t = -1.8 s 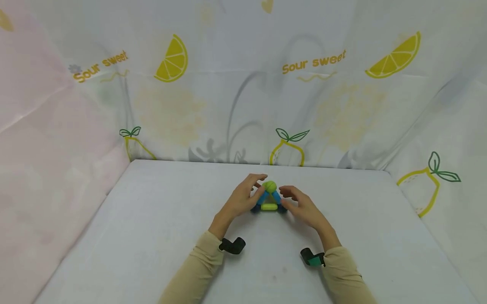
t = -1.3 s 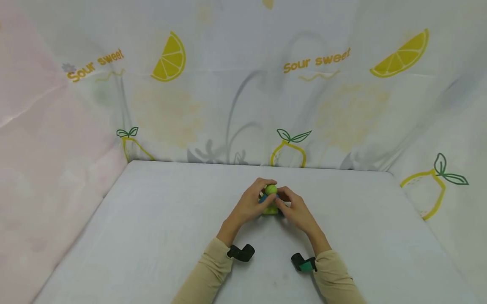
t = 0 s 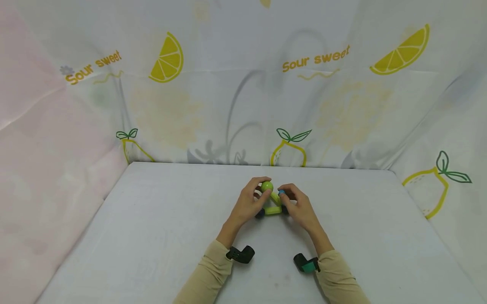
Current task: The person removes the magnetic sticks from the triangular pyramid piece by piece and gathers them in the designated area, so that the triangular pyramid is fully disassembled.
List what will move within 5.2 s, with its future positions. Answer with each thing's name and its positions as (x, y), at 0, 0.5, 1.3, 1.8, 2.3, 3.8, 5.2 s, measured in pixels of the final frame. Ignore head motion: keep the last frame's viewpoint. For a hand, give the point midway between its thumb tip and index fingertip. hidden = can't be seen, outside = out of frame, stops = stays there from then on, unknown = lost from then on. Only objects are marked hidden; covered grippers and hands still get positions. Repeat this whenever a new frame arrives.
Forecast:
green magnetic ball: (267, 187) (258, 184) (245, 188) (244, 192) (245, 197) (253, 204) (252, 204)
blue magnetic stick: (261, 200) (259, 200) (254, 199) (254, 202) (256, 206) (265, 211) (265, 211)
red magnetic stick: hidden hidden (257, 188) (256, 190) (257, 193) (263, 197) (262, 199)
blue magnetic stick: (282, 195) (288, 196) (299, 194) (302, 200) (304, 206) (316, 206) (316, 206)
navy magnetic ball: (260, 213) (259, 213) (264, 211) (265, 212) (267, 214) (278, 219) (278, 219)
navy magnetic ball: (285, 210) (287, 208) (289, 203) (290, 201) (292, 204) (303, 205) (303, 205)
left hand: (267, 186) (257, 182) (244, 185) (241, 191) (243, 197) (252, 204) (252, 205)
right hand: (275, 193) (284, 189) (299, 187) (305, 196) (307, 203) (254, 201) (258, 200)

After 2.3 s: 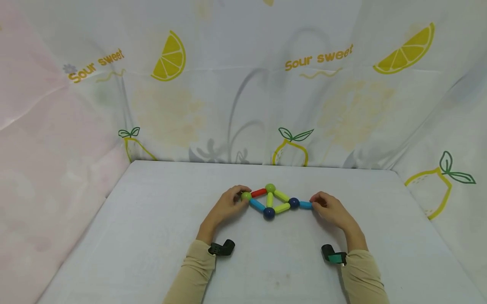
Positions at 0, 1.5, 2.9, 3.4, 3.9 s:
green magnetic ball: (247, 196) (254, 203) stops
blue magnetic stick: (257, 205) (266, 211) stops
green magnetic ball: (270, 188) hidden hidden (280, 191) (280, 191)
blue magnetic stick: (306, 205) (319, 206) stops
navy magnetic ball: (269, 214) (280, 218) stops
navy magnetic ball: (294, 203) (305, 204) stops
lime green magnetic stick: (282, 208) hidden hidden (297, 208) (297, 208)
lime green magnetic stick: (282, 196) hidden hidden (292, 198) (292, 198)
left hand: (245, 196) (254, 204) stops
right hand: (308, 203) (256, 200) (260, 200) (257, 208) (257, 209)

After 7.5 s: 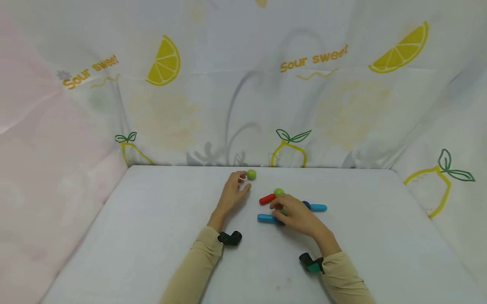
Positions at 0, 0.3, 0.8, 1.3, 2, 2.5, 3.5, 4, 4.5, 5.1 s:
blue magnetic stick: (266, 218) (266, 218) (267, 218) (266, 218) (266, 218) (264, 217) (239, 196) (232, 190) (227, 183) (227, 183)
left hand: (245, 179) (251, 194) (267, 220) (269, 220) (271, 220) (268, 220) (243, 198) (234, 191) (229, 184) (229, 185)
right hand: (268, 212) (273, 215) (274, 220) stops

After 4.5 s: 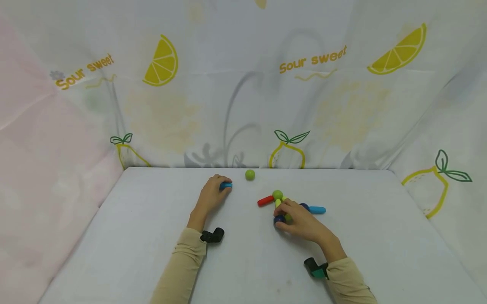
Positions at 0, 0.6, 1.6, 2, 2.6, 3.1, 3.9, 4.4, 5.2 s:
red magnetic stick: (266, 201) (266, 201) (266, 201) (266, 201) (266, 199) (265, 200) (265, 200) (259, 201) (237, 195)
left hand: (227, 186) (227, 186) (239, 185) (259, 197) (263, 200) (264, 201) (264, 202) (257, 202) (235, 197)
right hand: (271, 222) (271, 223) (271, 220) (272, 213) (277, 197) (273, 195) (273, 196) (274, 196) (279, 199)

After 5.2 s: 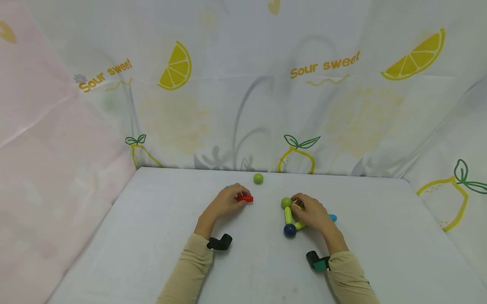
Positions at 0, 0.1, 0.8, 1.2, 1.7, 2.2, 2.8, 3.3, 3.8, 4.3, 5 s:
red magnetic stick: (245, 198) (243, 197) (234, 195) stops
green magnetic ball: (286, 203) (286, 203) (286, 204) (286, 205) (285, 205) (285, 206) (280, 209) (280, 209) (280, 209) (280, 209) (276, 207)
left hand: (243, 200) (241, 199) (232, 197) (231, 195) (231, 194) (247, 193) (278, 211) (278, 210) (278, 210) (278, 210) (274, 208)
right hand: (287, 204) (287, 204) (288, 207) (288, 208) (288, 209) (287, 209) (281, 212) (281, 212) (282, 212) (281, 212) (289, 209)

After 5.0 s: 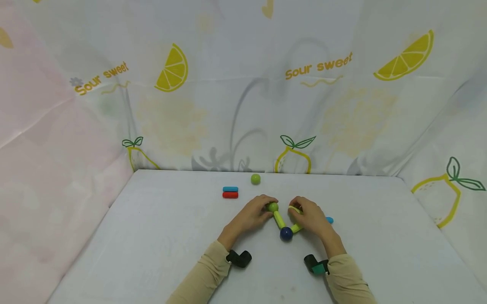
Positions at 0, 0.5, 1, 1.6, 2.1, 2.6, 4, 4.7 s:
green magnetic ball: (273, 207) (271, 207) (272, 207) (271, 207) (272, 207) (271, 204) (266, 173) (265, 178)
blue magnetic stick: (330, 220) (327, 219) (327, 219) (327, 219) (325, 218) (324, 215) (322, 212) (321, 211)
left hand: (272, 208) (271, 209) (270, 209) (270, 208) (271, 208) (269, 202) (266, 174) (263, 178)
right hand: (286, 209) (288, 206) (276, 212) (272, 218) (272, 217) (271, 217) (268, 220) (267, 221)

